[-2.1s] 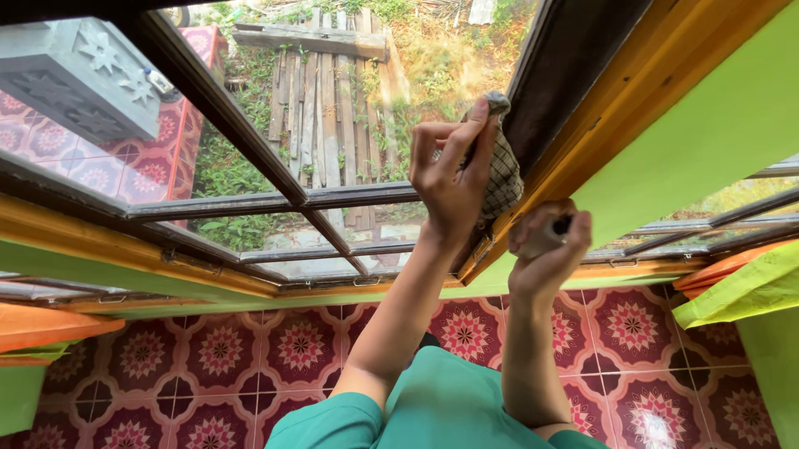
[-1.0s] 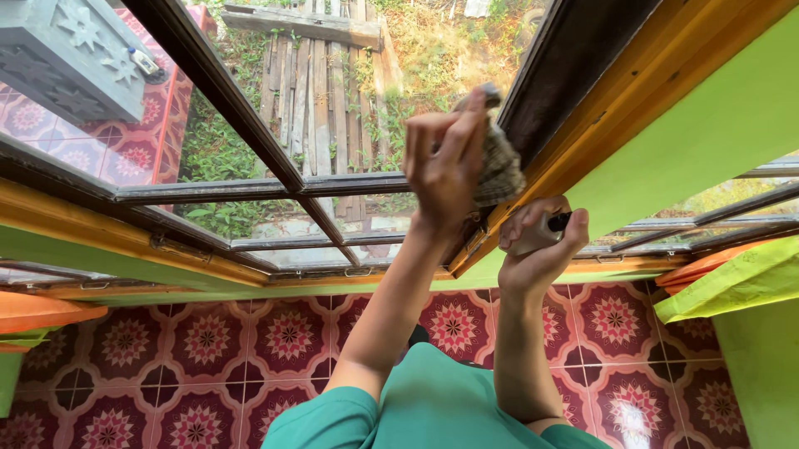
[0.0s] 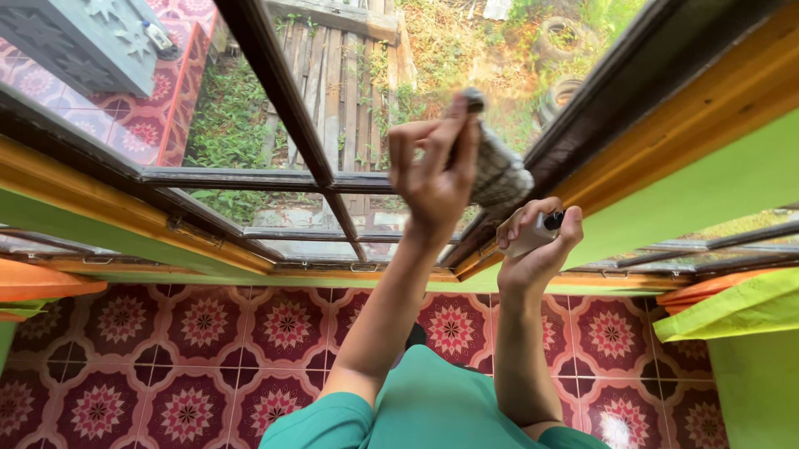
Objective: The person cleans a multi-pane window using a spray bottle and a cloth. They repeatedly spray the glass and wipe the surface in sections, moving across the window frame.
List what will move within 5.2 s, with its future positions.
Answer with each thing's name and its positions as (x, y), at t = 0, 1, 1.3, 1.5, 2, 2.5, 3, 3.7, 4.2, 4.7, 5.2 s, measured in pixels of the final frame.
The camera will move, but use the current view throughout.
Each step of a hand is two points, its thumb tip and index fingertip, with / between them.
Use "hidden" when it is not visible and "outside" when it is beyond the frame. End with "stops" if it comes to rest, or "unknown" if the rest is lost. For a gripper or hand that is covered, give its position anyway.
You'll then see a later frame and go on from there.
checkered cloth: (496, 162) (382, 161) (390, 163) (415, 158) (373, 163) (392, 142) (424, 158) (411, 160) (369, 174) (370, 161) (383, 166)
small translucent spray bottle with black nozzle: (533, 233) (473, 215) (469, 216) (478, 217) (466, 215) (475, 208) (468, 205) (471, 209) (460, 211) (454, 201) (448, 203)
left hand: (476, 117)/(463, 107) (363, 129)/(343, 115) (377, 132)/(362, 119) (410, 127)/(395, 113) (359, 128)/(347, 121) (373, 109)/(358, 99) (418, 129)/(404, 116) (405, 135)/(390, 125) (357, 140)/(338, 130) (352, 126)/(335, 120) (374, 140)/(358, 133)
right hand: (582, 212)/(534, 222) (522, 192)/(479, 200) (513, 192)/(470, 205) (523, 193)/(478, 206) (497, 185)/(466, 204) (504, 176)/(471, 197) (496, 174)/(465, 195) (506, 177)/(471, 197) (488, 179)/(458, 201) (484, 169)/(453, 189) (475, 170)/(445, 193)

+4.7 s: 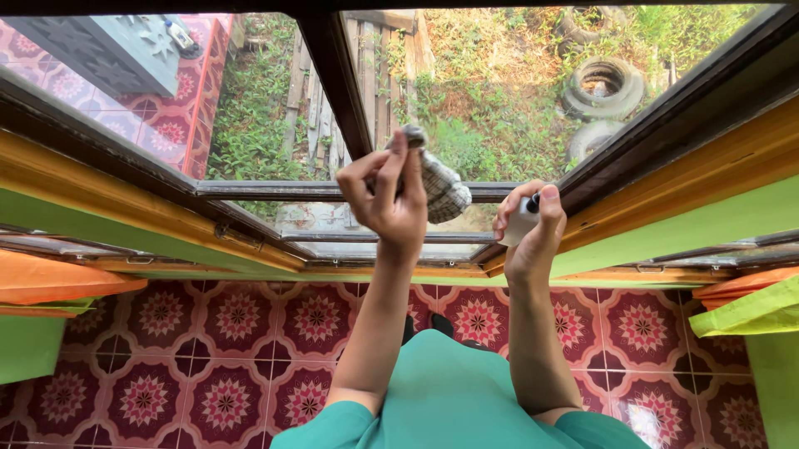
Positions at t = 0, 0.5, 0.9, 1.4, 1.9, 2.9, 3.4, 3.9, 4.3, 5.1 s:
checkered cloth: (438, 182) (448, 185) (426, 184) (439, 177) (419, 194) (457, 189) (460, 176) (504, 177) (538, 181) (530, 180)
small translucent spray bottle with black nozzle: (521, 220) (514, 222) (507, 224) (506, 220) (496, 232) (552, 222) (574, 212) (591, 218) (595, 221) (611, 221)
left hand: (419, 147)/(405, 143) (439, 159)/(423, 153) (399, 148)/(381, 146) (420, 143)/(404, 137) (403, 166)/(389, 157) (447, 161)/(432, 152) (440, 138)/(426, 131) (491, 137)/(478, 124) (546, 146)/(539, 134) (515, 136)/(507, 147)
right hand: (554, 189)/(517, 206) (547, 191)/(510, 210) (536, 190)/(502, 212) (539, 188)/(501, 208) (526, 200)/(492, 219) (595, 195)/(550, 210) (622, 183)/(572, 199) (643, 188)/(589, 205) (648, 190)/(593, 205) (660, 188)/(601, 210)

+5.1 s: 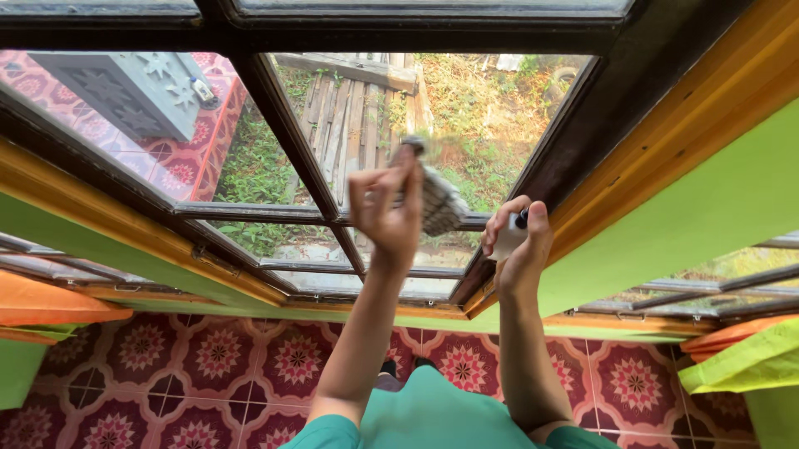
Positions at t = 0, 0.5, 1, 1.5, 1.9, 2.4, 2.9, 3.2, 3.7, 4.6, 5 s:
checkered cloth: (436, 196) (458, 200) (463, 193) (446, 199) (454, 183) (478, 196) (498, 199) (483, 206) (516, 198) (516, 192) (523, 173)
small translucent spray bottle with black nozzle: (511, 234) (515, 233) (537, 222) (535, 216) (534, 215) (548, 226) (558, 237) (558, 238) (565, 240) (556, 234) (557, 232)
left hand: (422, 159)/(413, 167) (450, 159)/(441, 150) (445, 155)/(435, 143) (428, 159)/(417, 149) (432, 136)/(420, 125) (474, 157)/(465, 147) (498, 166)/(495, 153) (476, 166)/(465, 158) (515, 163)/(514, 149) (525, 158)/(530, 145) (527, 122)/(528, 106)
right hand: (544, 204)/(506, 226) (546, 205)/(509, 224) (570, 195)/(529, 210) (571, 188)/(529, 207) (576, 180)/(532, 201) (590, 195)/(543, 215) (600, 207)/(555, 224) (596, 206)/(554, 224) (606, 209)/(562, 221) (599, 207)/(547, 222) (600, 204)/(547, 217)

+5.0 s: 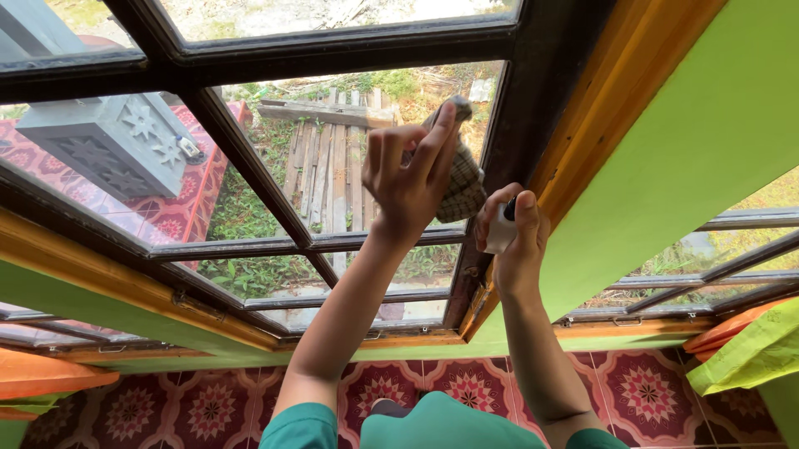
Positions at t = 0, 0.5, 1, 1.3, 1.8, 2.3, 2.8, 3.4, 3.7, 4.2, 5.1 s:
checkered cloth: (459, 175) (463, 190) (449, 169) (472, 177) (446, 171) (472, 171) (468, 155) (442, 153) (443, 151) (477, 150) (453, 154)
small translucent spray bottle with black nozzle: (502, 227) (511, 227) (505, 234) (505, 238) (509, 240) (519, 241) (515, 240) (512, 237) (506, 233) (518, 231) (501, 241)
left hand: (457, 128)/(451, 112) (463, 158)/(465, 141) (449, 121)/(441, 104) (473, 134)/(480, 112) (442, 123)/(435, 107) (479, 123)/(481, 99) (471, 105)/(466, 88) (440, 97)/(432, 84) (438, 95)/(427, 84) (474, 96)/(490, 76) (455, 103)/(449, 86)
right hand: (534, 195)/(493, 216) (548, 197)/(503, 216) (540, 202)/(501, 221) (541, 207)/(503, 214) (545, 208)/(503, 228) (556, 212)/(515, 223) (548, 209)/(509, 225) (547, 205)/(509, 220) (541, 203)/(503, 216) (557, 203)/(520, 205) (536, 209)/(500, 220)

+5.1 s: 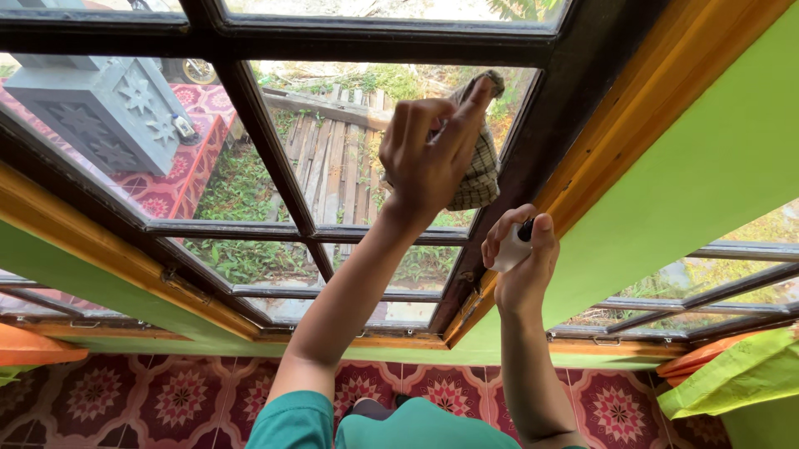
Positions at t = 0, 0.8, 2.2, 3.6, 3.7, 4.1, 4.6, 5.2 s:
checkered cloth: (478, 156) (425, 150) (474, 148) (291, 152) (292, 152) (297, 143) (298, 158) (321, 155)
small translucent spray bottle with black nozzle: (513, 246) (481, 242) (514, 235) (385, 225) (383, 225) (393, 232) (397, 227) (428, 227)
left hand: (485, 108)/(484, 90) (422, 101)/(412, 86) (483, 101)/(493, 77) (260, 85)/(235, 73) (262, 93)/(240, 85) (256, 81)/(231, 73) (265, 100)/(244, 96) (293, 103)/(272, 94)
right hand: (551, 218)/(513, 226) (518, 214)/(477, 230) (558, 206)/(516, 214) (413, 191)/(385, 211) (409, 192)/(382, 212) (420, 201)/(393, 219) (425, 198)/(396, 215) (461, 194)/(427, 215)

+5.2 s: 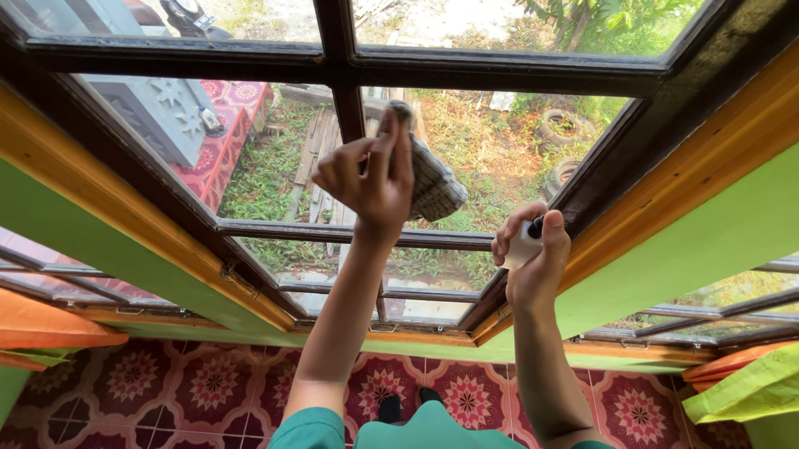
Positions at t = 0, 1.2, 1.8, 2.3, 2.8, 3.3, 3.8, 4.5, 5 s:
checkered cloth: (429, 175) (459, 169) (458, 175) (428, 178) (475, 172) (507, 176) (511, 169) (554, 171) (606, 174)
small translucent spray bottle with black nozzle: (523, 243) (530, 252) (539, 259) (539, 253) (548, 249) (561, 239) (577, 249) (609, 242) (631, 249)
left hand: (404, 125)/(393, 119) (449, 117)/(435, 109) (445, 124)/(431, 112) (397, 123)/(381, 113) (464, 124)/(456, 109) (517, 137)/(515, 120) (499, 116)/(489, 106) (550, 120)/(548, 113) (611, 123)/(637, 108)
right hand: (562, 216)/(518, 231) (570, 225)/(525, 239) (581, 233)/(534, 248) (580, 226)/(537, 239) (590, 222)/(548, 234) (608, 211)/(559, 224) (621, 220)/(574, 234) (659, 215)/(607, 224) (681, 226)/(628, 231)

